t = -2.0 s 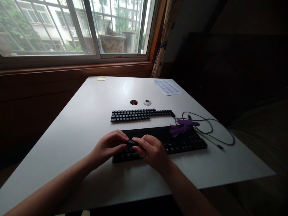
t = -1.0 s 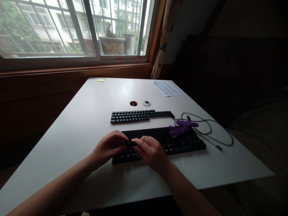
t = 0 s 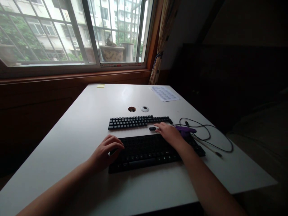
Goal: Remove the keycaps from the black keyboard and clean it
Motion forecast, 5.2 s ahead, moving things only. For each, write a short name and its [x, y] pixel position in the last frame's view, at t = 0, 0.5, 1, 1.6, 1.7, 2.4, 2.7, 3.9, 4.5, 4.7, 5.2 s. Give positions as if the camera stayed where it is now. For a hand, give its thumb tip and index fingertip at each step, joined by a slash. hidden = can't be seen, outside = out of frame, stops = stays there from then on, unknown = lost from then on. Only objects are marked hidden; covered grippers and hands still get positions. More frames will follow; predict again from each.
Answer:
wire keycap puller: [159, 131] [159, 135] [156, 133] [155, 132] [155, 132] [155, 132] [155, 132] [155, 131] [154, 131] [154, 131] [166, 124]
right hand: [157, 130]/[155, 126] [157, 132]/[152, 129] [156, 130]/[152, 126] [155, 129]/[151, 124] [155, 129]/[151, 124] [155, 129]/[150, 124] [155, 129]/[150, 124] [154, 128]/[150, 123] [152, 128]/[149, 124] [152, 128]/[149, 123] [164, 123]/[160, 122]

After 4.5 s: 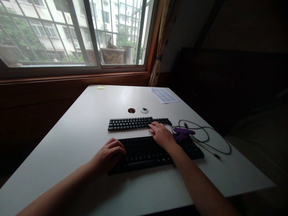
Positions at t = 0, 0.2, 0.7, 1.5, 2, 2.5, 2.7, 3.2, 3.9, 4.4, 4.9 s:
wire keycap puller: [153, 133] [153, 132] [165, 126] [196, 145] [199, 145] [193, 143] [197, 142] [197, 143] [185, 139] [140, 142] [136, 143]
small black keycap: hidden hidden hidden hidden hidden hidden hidden [186, 146] [170, 144] [126, 148] [121, 149]
left hand: [122, 154]/[126, 155] [122, 154]/[126, 155] [121, 153]/[126, 155] [119, 150]/[123, 150] [116, 146]/[119, 143] [116, 145]/[119, 142] [116, 145]/[119, 142] [116, 146]/[119, 142] [116, 144]/[119, 142] [121, 152]/[124, 147] [121, 151]/[122, 149]
right hand: [151, 130]/[149, 125] [152, 130]/[149, 125] [163, 124]/[160, 124] [190, 140]/[193, 147] [197, 138]/[198, 143] [187, 137]/[192, 143] [190, 136]/[191, 141] [193, 136]/[192, 141] [187, 132]/[181, 137] [143, 134]/[138, 139] [140, 136]/[133, 140]

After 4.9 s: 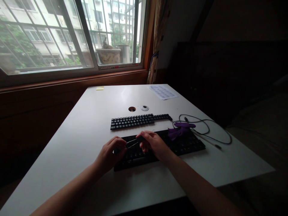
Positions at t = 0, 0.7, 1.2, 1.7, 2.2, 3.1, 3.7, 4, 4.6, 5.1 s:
wire keycap puller: [139, 140] [139, 142] [139, 143] [140, 145] [151, 142] [148, 149] [160, 124] [161, 123] [164, 128] [162, 125]
small black keycap: [125, 146] [124, 147] [125, 145] [125, 144] [121, 140] [133, 146] [158, 124] [158, 125] [158, 124] [156, 122]
left hand: [125, 148]/[126, 146] [124, 149]/[124, 149] [125, 148]/[122, 148] [125, 147]/[123, 147] [121, 143]/[120, 143] [127, 150]/[129, 147] stops
right hand: [142, 132]/[136, 137] [141, 136]/[135, 139] [143, 139]/[136, 141] [142, 148]/[137, 144] [150, 142]/[144, 143] [138, 149]/[136, 144] [159, 125]/[158, 125] [160, 124]/[158, 123] [164, 127]/[158, 124] [162, 125]/[157, 122]

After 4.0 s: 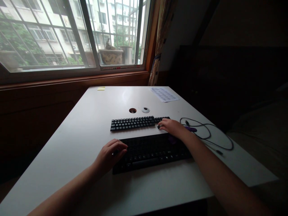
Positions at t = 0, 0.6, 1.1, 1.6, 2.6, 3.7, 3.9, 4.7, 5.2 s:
wire keycap puller: [161, 126] [165, 131] [163, 127] [163, 128] [163, 126] [155, 131] [155, 131] [162, 127] [160, 128]
right hand: [161, 127]/[159, 125] [164, 130]/[158, 127] [163, 128]/[157, 124] [162, 128]/[157, 124] [160, 126]/[155, 122] [154, 129]/[149, 125] [153, 129]/[149, 125] [161, 127]/[157, 122] [160, 129]/[156, 124]

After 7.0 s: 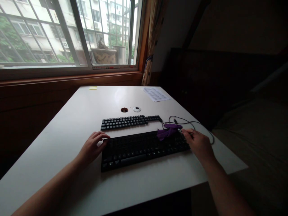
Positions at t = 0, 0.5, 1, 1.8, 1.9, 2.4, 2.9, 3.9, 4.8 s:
wire keycap puller: [186, 135] [187, 136] [183, 135] [133, 138] [130, 139] [127, 140] [127, 140] [127, 142] [135, 145]
small black keycap: hidden [177, 140] [173, 138] [118, 144] [114, 145] [112, 145] [112, 146] [112, 145] [114, 149]
left hand: [106, 141]/[110, 139] [106, 141]/[109, 140] [106, 141]/[110, 140] [114, 150]/[117, 145] [114, 149]/[115, 145] [113, 148]/[113, 146] [113, 148]/[112, 147] [110, 147]/[109, 147] [111, 152]/[111, 152]
right hand: [183, 132]/[183, 133] [188, 130]/[186, 134] [184, 129]/[182, 132] [135, 131]/[132, 135] [133, 132]/[130, 136] [131, 134]/[127, 137] [130, 134]/[127, 138] [131, 136]/[127, 139] [134, 142]/[129, 145]

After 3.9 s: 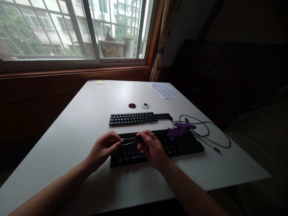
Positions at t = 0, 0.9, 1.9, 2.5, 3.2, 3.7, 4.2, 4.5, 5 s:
wire keycap puller: [138, 139] [147, 143] [141, 154] [155, 136] [164, 124] [168, 128] [166, 126] stops
small black keycap: [122, 141] [124, 146] [126, 147] [144, 133] [162, 123] [162, 124] [160, 121] stops
left hand: [120, 143]/[119, 143] [121, 148]/[121, 148] [123, 149]/[124, 149] [123, 146]/[126, 144] [123, 146]/[126, 145] stops
right hand: [143, 133]/[138, 136] [146, 140]/[141, 143] [130, 153]/[128, 145] [147, 136]/[145, 132] [163, 124]/[162, 123] [166, 126]/[162, 123] [164, 125]/[160, 120] stops

